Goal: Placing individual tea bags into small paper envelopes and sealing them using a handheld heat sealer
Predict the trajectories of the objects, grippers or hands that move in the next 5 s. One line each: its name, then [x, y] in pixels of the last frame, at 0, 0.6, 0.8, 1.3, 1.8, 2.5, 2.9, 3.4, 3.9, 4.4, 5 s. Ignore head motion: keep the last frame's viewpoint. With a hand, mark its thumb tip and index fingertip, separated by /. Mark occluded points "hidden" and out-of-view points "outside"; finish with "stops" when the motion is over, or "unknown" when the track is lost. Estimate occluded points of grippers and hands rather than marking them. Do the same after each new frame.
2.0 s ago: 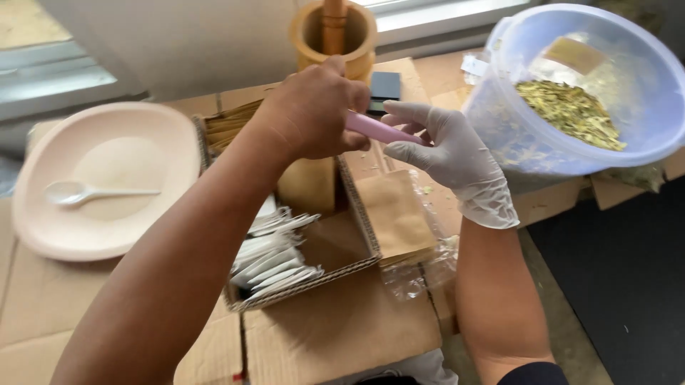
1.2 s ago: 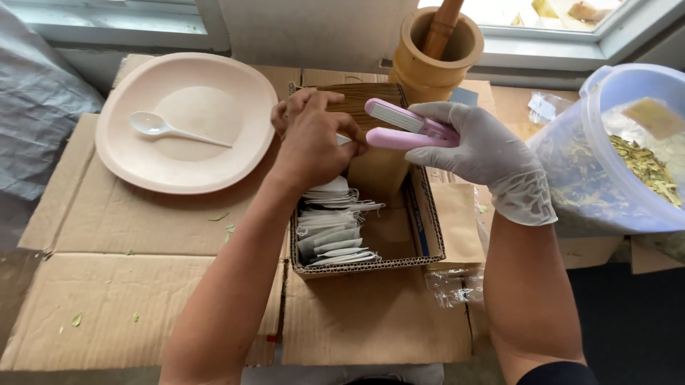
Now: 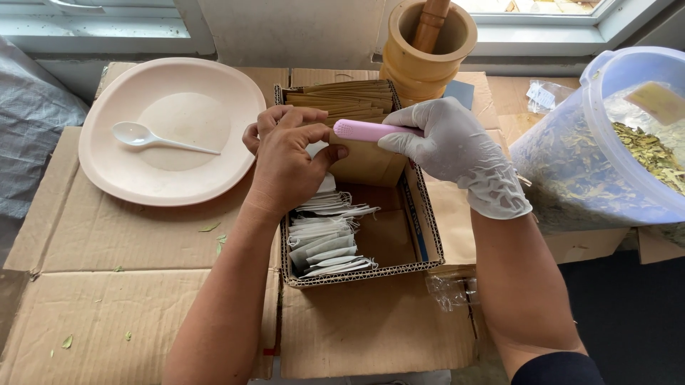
pink handheld heat sealer: [383, 132] [397, 133] [393, 133] [386, 136] [383, 136] [385, 135] [389, 137] [385, 136] stops
right hand: [378, 147]/[377, 128] [394, 146]/[388, 126] [388, 148]/[385, 121] [383, 146]/[380, 127] [383, 146]/[379, 130] [384, 146]/[379, 126] [383, 153]/[381, 121] [382, 146]/[379, 129] [386, 140]/[378, 134] stops

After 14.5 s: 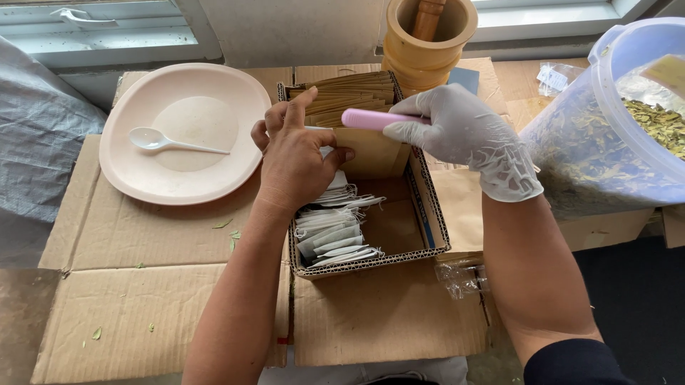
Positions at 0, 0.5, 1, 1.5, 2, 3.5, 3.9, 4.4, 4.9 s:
pink handheld heat sealer: [392, 122] [412, 106] [449, 111] [497, 124] [474, 133] [491, 133] [491, 148] stops
small brown paper envelope: [367, 151] [385, 139] [385, 139] [385, 139] [385, 139] [385, 139] [385, 139] [369, 148] [366, 110]
left hand: [356, 154]/[342, 147] [352, 139]/[333, 108] [418, 147]/[410, 73] [483, 162]/[475, 115] [497, 171]/[478, 134] [476, 157]/[457, 102] [397, 151]/[399, 98] [359, 126]/[362, 137] [327, 104]/[330, 113]
right hand: [391, 130]/[382, 120] [411, 117]/[411, 122] [443, 126]/[439, 111] [486, 148]/[478, 112] [474, 158]/[466, 121] [473, 136]/[459, 111] [422, 142]/[417, 120] [389, 144]/[371, 118] [390, 111]/[384, 88]

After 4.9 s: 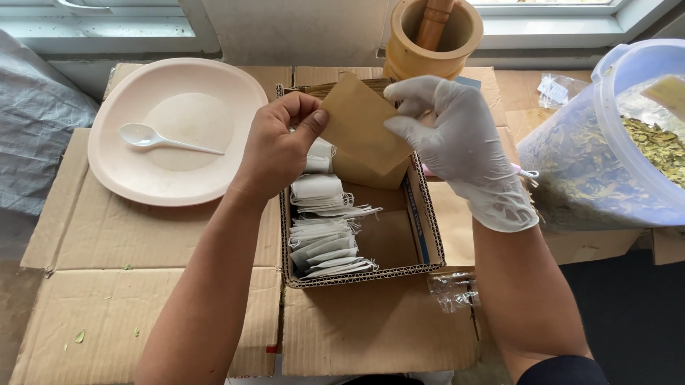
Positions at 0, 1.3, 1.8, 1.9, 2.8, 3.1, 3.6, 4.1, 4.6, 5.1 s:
small brown paper envelope: [365, 124] [366, 160] [362, 160] [362, 157] [365, 160] [367, 162] [363, 157] [363, 159] [359, 164] [360, 159]
left hand: [325, 112]/[328, 120] [358, 158]/[349, 124] [356, 161]/[350, 131] [355, 160]/[350, 131] [350, 159]/[346, 140] [351, 160]/[346, 144] [347, 155]/[344, 137] [350, 161]/[348, 137] [345, 166]/[338, 147] [346, 162]/[341, 144]
right hand: [389, 123]/[384, 99] [379, 136]/[370, 129] [370, 132]/[361, 124] [372, 132]/[362, 124] [383, 163]/[374, 139] [391, 172]/[387, 128] [390, 159]/[387, 129] [390, 169]/[384, 130] [388, 171]/[398, 153] [399, 163]/[396, 131]

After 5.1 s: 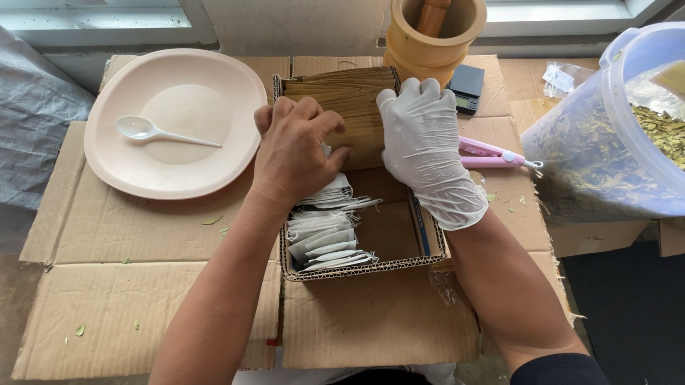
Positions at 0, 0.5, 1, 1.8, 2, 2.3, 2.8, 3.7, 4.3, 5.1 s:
white tea bag: hidden hidden hidden hidden hidden hidden [334, 184] [309, 184] [313, 176] [331, 138]
left hand: [344, 152]/[338, 134] [346, 148]/[335, 140] [350, 143]/[336, 132] [332, 143]/[338, 130] [343, 150]/[337, 132] [348, 151]/[335, 135] [345, 189]/[343, 181] [305, 205]/[320, 168] [305, 182]/[303, 179] [328, 133]/[317, 101]
right hand: [399, 153]/[396, 120] [390, 161]/[395, 127] [379, 160]/[385, 132] [383, 154]/[388, 133] [381, 148]/[384, 128] [374, 155]/[376, 132] [381, 212]/[371, 200] [335, 188]/[329, 192] [325, 182]/[319, 169] [343, 147]/[341, 81]

